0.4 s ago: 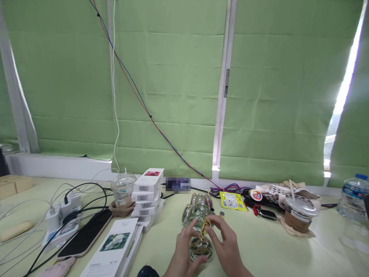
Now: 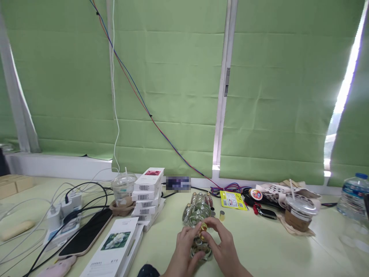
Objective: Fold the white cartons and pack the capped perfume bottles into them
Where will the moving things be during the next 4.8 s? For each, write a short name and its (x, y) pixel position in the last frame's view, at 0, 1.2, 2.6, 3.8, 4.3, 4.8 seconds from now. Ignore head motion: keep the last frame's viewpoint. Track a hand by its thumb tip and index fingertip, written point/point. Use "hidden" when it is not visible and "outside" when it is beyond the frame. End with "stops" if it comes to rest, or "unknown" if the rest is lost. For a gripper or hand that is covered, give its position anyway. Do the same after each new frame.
round glass perfume bottle with gold neck: (200, 246) (201, 247) (170, 219) stops
round glass perfume bottle with gold neck: (187, 214) (187, 214) (187, 214) (185, 215) (183, 219) (183, 224)
gold perfume cap: (203, 229) hidden (168, 209) stops
gold perfume cap: (222, 215) (222, 215) hidden (224, 222) (225, 220) (223, 228)
left hand: (199, 250)/(199, 224) (198, 251)/(205, 232) (168, 218)/(166, 210) (183, 233)/(188, 221) (183, 230)/(188, 227) (180, 234)/(181, 214)
right hand: (206, 231)/(204, 223) (205, 235)/(204, 225) (224, 231)/(218, 216) (224, 217)/(229, 224) (222, 209)/(224, 220) (221, 230)/(223, 231)

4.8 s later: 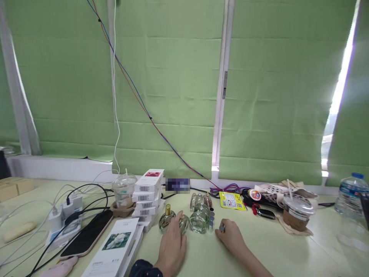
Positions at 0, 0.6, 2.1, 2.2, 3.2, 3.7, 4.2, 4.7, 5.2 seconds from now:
round glass perfume bottle with gold neck: (182, 224) (183, 229) (202, 255) stops
gold perfume cap: (222, 228) (221, 234) (221, 234) (221, 234) (221, 234) (222, 227) (214, 226) (210, 225) (204, 232)
left hand: (179, 235)/(181, 215) (180, 235)/(183, 220) (198, 261)/(205, 239) (199, 260)/(206, 241) (197, 260)/(204, 242) (198, 260)/(204, 242) (197, 259)/(204, 242) (197, 260)/(203, 242) (196, 260)/(197, 228)
right hand: (220, 230)/(222, 231) (214, 227)/(221, 225) (202, 246)/(205, 232) (201, 246)/(205, 233) (220, 228)/(220, 219) (219, 231)/(223, 226) (209, 234)/(211, 228) (208, 235)/(210, 221) (202, 242)/(200, 225)

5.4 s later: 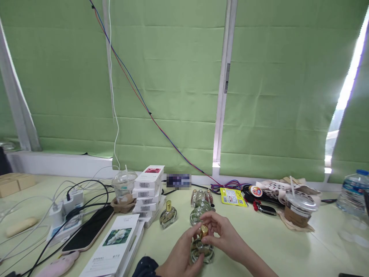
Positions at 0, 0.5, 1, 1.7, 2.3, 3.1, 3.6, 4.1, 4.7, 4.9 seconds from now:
round glass perfume bottle with gold neck: (202, 251) (202, 251) (203, 251) (200, 249) (192, 233) (177, 222) (173, 224) stops
gold perfume cap: (204, 230) (204, 234) (204, 237) (200, 235) (190, 224) (175, 215) (174, 212) stops
silver perfume cap: (212, 221) (212, 221) (212, 221) (212, 221) (212, 221) hidden hidden (214, 221) (220, 222) (220, 221)
left hand: (198, 255)/(199, 225) (198, 256)/(204, 231) (202, 254)/(207, 234) (197, 251)/(201, 227) (189, 236)/(190, 220) (172, 225)/(177, 210) (190, 245)/(194, 214) (191, 243)/(195, 215) (194, 232)/(197, 212) (193, 231)/(197, 214)
right hand: (202, 244)/(200, 222) (202, 247)/(200, 226) (205, 248)/(199, 229) (208, 220)/(208, 221) (214, 217)/(216, 218) (208, 223)/(204, 213) (209, 226)/(203, 214) (213, 225)/(213, 226) (215, 212)/(219, 219) (214, 209)/(219, 221)

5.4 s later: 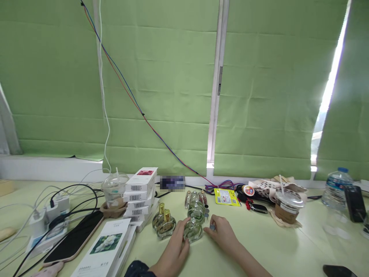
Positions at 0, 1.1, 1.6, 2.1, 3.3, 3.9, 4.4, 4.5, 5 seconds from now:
round glass perfume bottle with silver neck: (193, 229) (192, 233) (193, 238) (194, 243) stops
left hand: (185, 239)/(190, 220) (185, 244)/(191, 223) (182, 249)/(192, 228) (185, 255)/(193, 225) (185, 254)/(196, 230) stops
right hand: (207, 230)/(212, 229) (216, 211)/(218, 212) (207, 215)/(206, 214) (196, 233)/(193, 221) (205, 218)/(202, 215) (212, 238)/(212, 230) (198, 235)/(197, 228) (196, 237)/(196, 231) (194, 234)/(197, 231)

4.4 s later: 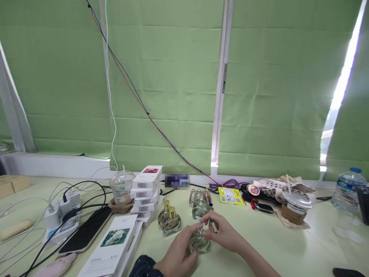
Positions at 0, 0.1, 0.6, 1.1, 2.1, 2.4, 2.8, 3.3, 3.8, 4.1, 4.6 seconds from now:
silver perfume cap: (212, 225) (211, 226) (211, 226) (212, 227) (208, 216) (203, 217) (201, 222) (202, 223) (203, 224) stops
left hand: (192, 250)/(202, 227) (192, 249)/(202, 227) (192, 250)/(202, 227) (192, 249)/(201, 228) (192, 249)/(196, 220) (197, 247)/(195, 219) (197, 245)/(197, 219) (200, 246)/(203, 223) (199, 246)/(203, 224) stops
right hand: (204, 232)/(202, 225) (201, 233)/(201, 228) (199, 231)/(202, 228) (201, 232)/(202, 228) (207, 217)/(207, 209) (201, 222)/(199, 212) (200, 228)/(197, 212) (201, 232)/(198, 215) (201, 233)/(198, 218) (200, 234)/(198, 219) (208, 256)/(206, 240)

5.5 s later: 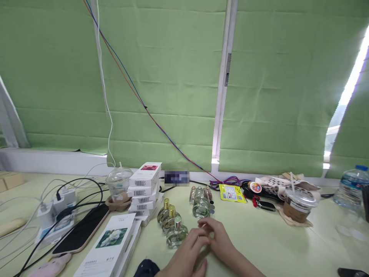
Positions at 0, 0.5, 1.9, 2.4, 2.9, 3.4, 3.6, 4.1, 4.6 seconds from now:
round clear glass perfume bottle: (201, 209) (201, 211) (201, 226) (201, 226) (201, 227) (202, 232) (203, 232) (202, 234) (201, 238)
silver perfume cap: (212, 209) hidden (212, 210) (215, 216) (216, 217) (218, 223) (218, 223) (218, 223) hidden
left hand: (199, 263)/(214, 249) (198, 256)/(205, 254) (191, 243)/(196, 216) (192, 242)/(196, 217) (194, 235)/(198, 217) (192, 237)/(197, 218) (192, 238)/(197, 218) (192, 241)/(199, 219) (193, 246)/(200, 220)
right hand: (204, 235)/(197, 226) (209, 225)/(201, 216) (214, 219)/(209, 216) (213, 207)/(216, 214) (212, 207)/(219, 218) (216, 207)/(220, 214) (225, 206)/(228, 210) (218, 206)/(219, 208) (203, 226)/(202, 221)

